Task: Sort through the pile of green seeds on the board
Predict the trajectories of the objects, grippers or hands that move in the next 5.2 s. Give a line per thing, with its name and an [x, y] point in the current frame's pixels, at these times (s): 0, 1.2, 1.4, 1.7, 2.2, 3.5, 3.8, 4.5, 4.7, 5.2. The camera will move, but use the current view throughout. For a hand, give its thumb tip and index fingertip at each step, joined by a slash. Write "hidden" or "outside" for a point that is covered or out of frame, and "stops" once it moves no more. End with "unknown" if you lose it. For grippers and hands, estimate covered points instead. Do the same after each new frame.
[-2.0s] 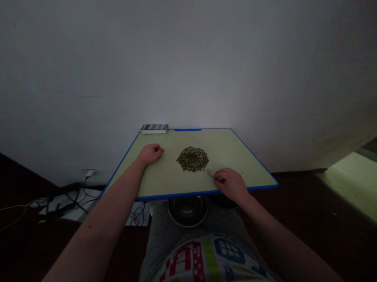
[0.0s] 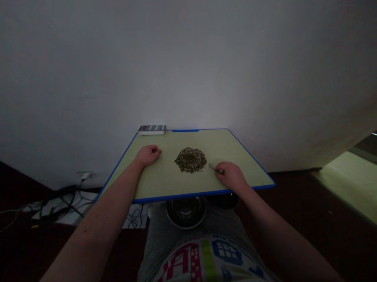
clear plastic scraper: [213, 167] [212, 163] [215, 157] [215, 154] [209, 156] [221, 143] [215, 141] [223, 158] [219, 150] [210, 159]
right hand: [218, 172]/[215, 173] [218, 167]/[215, 167] [220, 161]/[217, 161] [220, 159]/[217, 156] [213, 160]/[210, 160] [224, 146]/[222, 144] [222, 141]/[219, 141] [230, 155]/[225, 156] [227, 153]/[223, 152] [217, 162]/[213, 161]

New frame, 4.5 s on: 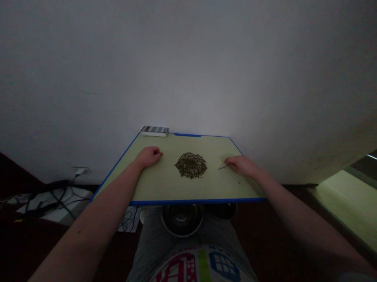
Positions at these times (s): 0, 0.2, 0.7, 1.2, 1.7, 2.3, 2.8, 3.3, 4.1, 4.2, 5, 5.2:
clear plastic scraper: [223, 166] [221, 159] [211, 166] [211, 165] [209, 170] [216, 164] [209, 164] [208, 174] [215, 185] [219, 178] [213, 153] [228, 160]
right hand: [231, 164]/[226, 164] [229, 162]/[224, 160] [218, 171]/[214, 169] [219, 169]/[215, 168] [216, 175]/[211, 173] [221, 169]/[217, 166] [214, 167]/[211, 165] [214, 179]/[209, 176] [224, 188]/[218, 185] [228, 182]/[223, 178] [220, 157]/[217, 154] [233, 164]/[231, 161]

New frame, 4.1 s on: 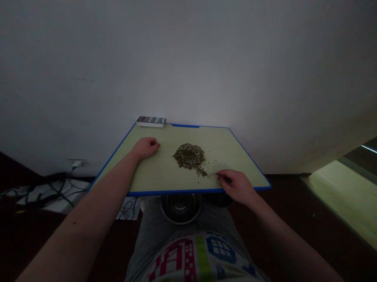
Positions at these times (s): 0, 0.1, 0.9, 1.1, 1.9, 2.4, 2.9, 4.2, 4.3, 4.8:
clear plastic scraper: [213, 175] [217, 168] [211, 143] [227, 151] [221, 155] [225, 138] [213, 140] [205, 138] [201, 139] [209, 146]
right hand: [222, 178]/[216, 175] [226, 172]/[221, 168] [218, 148]/[215, 144] [232, 154]/[229, 151] [229, 160]/[225, 157] [229, 145]/[227, 139] [215, 146]/[216, 141] [211, 142]/[207, 138] [206, 141]/[201, 138] [216, 149]/[210, 145]

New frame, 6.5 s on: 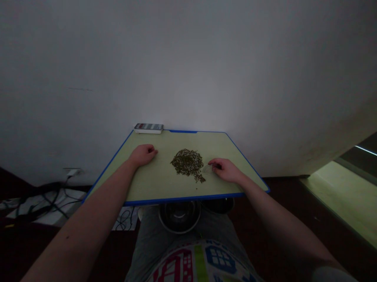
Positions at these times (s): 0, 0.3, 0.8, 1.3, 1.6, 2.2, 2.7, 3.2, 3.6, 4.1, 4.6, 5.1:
clear plastic scraper: [207, 167] [205, 168] [214, 174] [214, 178] [212, 178] [215, 175] [214, 176] [220, 169] [210, 165] [205, 168] [218, 166] [209, 169]
right hand: [214, 168]/[208, 165] [215, 170]/[207, 167] [221, 176]/[214, 172] [221, 179]/[216, 175] [220, 179]/[214, 175] [222, 176]/[217, 171] [222, 178]/[216, 174] [225, 170]/[221, 163] [219, 168]/[213, 163] [213, 171]/[207, 167] [225, 168]/[220, 162] [216, 173]/[212, 168]

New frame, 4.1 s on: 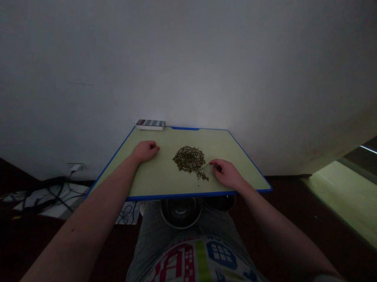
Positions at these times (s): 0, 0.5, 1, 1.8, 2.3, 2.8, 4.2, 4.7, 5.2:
clear plastic scraper: [207, 165] [220, 164] [211, 166] [216, 164] [208, 165] [219, 164] [211, 161] stops
right hand: [216, 169]/[209, 164] [227, 165]/[222, 160] [218, 170]/[214, 165] [221, 167]/[217, 162] [214, 169]/[210, 164] [223, 167]/[220, 162] [217, 163]/[212, 159] stops

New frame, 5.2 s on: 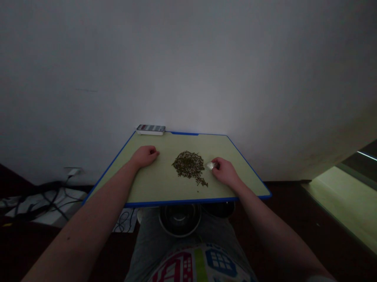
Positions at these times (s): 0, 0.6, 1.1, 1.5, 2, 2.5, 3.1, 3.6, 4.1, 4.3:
clear plastic scraper: [211, 165] [211, 162] [211, 162] [211, 160] [225, 155] [217, 161] [215, 165] [207, 164] [209, 171] [210, 174]
right hand: [215, 168]/[211, 164] [217, 167]/[213, 161] [216, 165]/[213, 160] [216, 163]/[213, 158] [229, 157]/[227, 152] [224, 161]/[219, 160] [220, 166]/[216, 164] [212, 165]/[207, 162] [216, 171]/[210, 168] [217, 173]/[210, 171]

